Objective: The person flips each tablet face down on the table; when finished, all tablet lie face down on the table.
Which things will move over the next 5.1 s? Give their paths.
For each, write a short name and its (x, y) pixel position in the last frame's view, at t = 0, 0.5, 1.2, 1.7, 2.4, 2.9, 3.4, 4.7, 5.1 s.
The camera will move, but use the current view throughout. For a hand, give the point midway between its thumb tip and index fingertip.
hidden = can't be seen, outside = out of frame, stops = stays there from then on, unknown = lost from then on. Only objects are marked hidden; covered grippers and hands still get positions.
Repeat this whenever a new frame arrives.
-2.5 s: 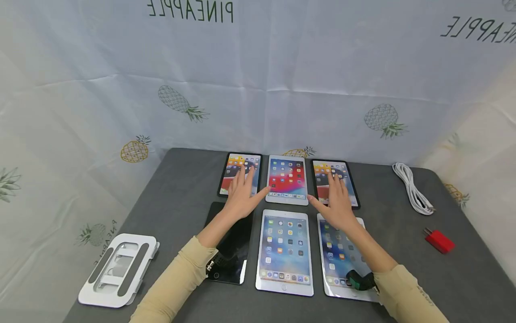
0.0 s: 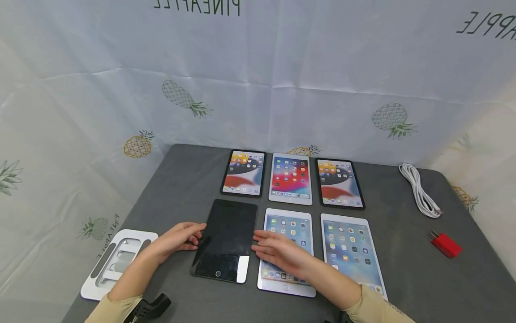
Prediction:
space gray tablet with black front: (226, 240) (224, 241) (222, 235) (232, 232) (247, 230) (251, 231) (256, 233) (252, 237) (246, 237)
left hand: (203, 233) (202, 236) (202, 225) (218, 220) (241, 231) (244, 243) (243, 240) (230, 241) (224, 240)
right hand: (256, 240) (256, 240) (248, 241) (241, 236) (246, 228) (249, 230) (255, 230) (264, 237) (262, 237)

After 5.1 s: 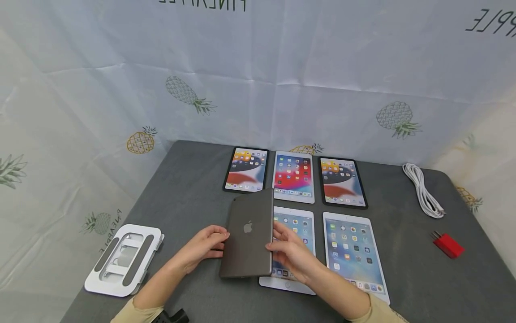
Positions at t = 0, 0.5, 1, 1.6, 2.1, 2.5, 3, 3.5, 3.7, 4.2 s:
space gray tablet with black front: (248, 234) (240, 232) (232, 235) stops
left hand: (227, 237) (217, 232) (209, 233) stops
right hand: (265, 235) (259, 239) (257, 244) stops

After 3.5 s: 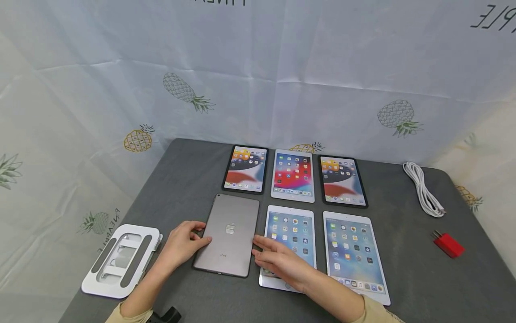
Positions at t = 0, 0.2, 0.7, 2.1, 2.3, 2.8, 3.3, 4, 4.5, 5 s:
gold tablet with white front: (289, 248) (289, 248) (289, 248) (289, 248) (289, 248) (289, 248) (289, 247) (286, 242) (286, 239) (297, 239)
left hand: (205, 235) (206, 235) (205, 237) (263, 241) (263, 240) (262, 238) (263, 239) (267, 235) (275, 232) (293, 241)

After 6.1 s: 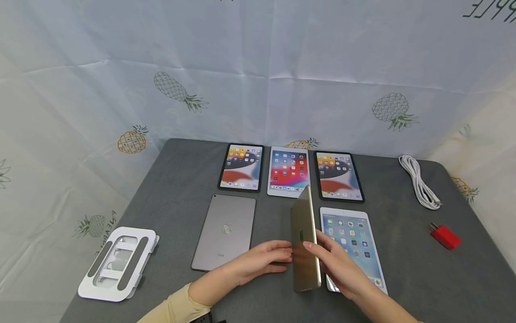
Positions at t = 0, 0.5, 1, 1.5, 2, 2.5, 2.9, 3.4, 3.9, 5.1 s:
gold tablet with white front: (306, 240) (305, 243) (301, 241) (297, 239) (289, 241) stops
left hand: (290, 252) (280, 250) (276, 252) (271, 253) (265, 251) (264, 250) (265, 259) (262, 264) (262, 264) (293, 275)
right hand: (305, 238) (316, 237) (317, 234) (314, 236) (305, 243) (306, 251) (305, 256) (306, 262) (306, 262) (312, 254)

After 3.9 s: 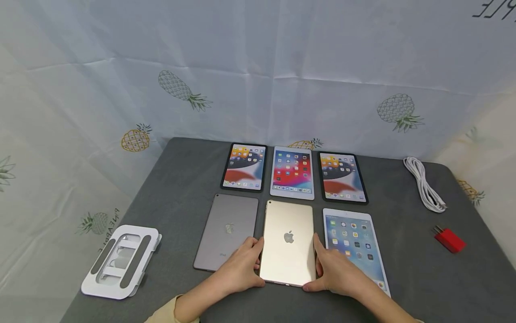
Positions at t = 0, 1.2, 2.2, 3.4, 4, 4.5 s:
gold tablet with white front: (355, 251) (355, 251) (355, 253) (351, 249) (356, 242) (363, 244)
left hand: (264, 264) (295, 276) (330, 248) (337, 238) (351, 234) (348, 241)
right hand: (308, 263) (314, 255) (370, 244) (353, 243) (353, 237) (367, 237)

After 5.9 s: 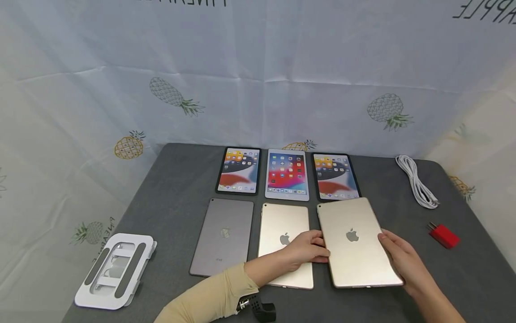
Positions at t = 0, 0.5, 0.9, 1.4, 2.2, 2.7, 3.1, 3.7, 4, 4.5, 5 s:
left hand: (332, 250) (332, 249) (330, 247) (331, 249) (340, 254) (341, 256) (339, 257) (335, 254) (336, 254) (317, 244) (286, 216)
right hand: (382, 235) (375, 241) (374, 244) (371, 248) (373, 262) (372, 262) (372, 264) (370, 255) (362, 244) (344, 229) (321, 215)

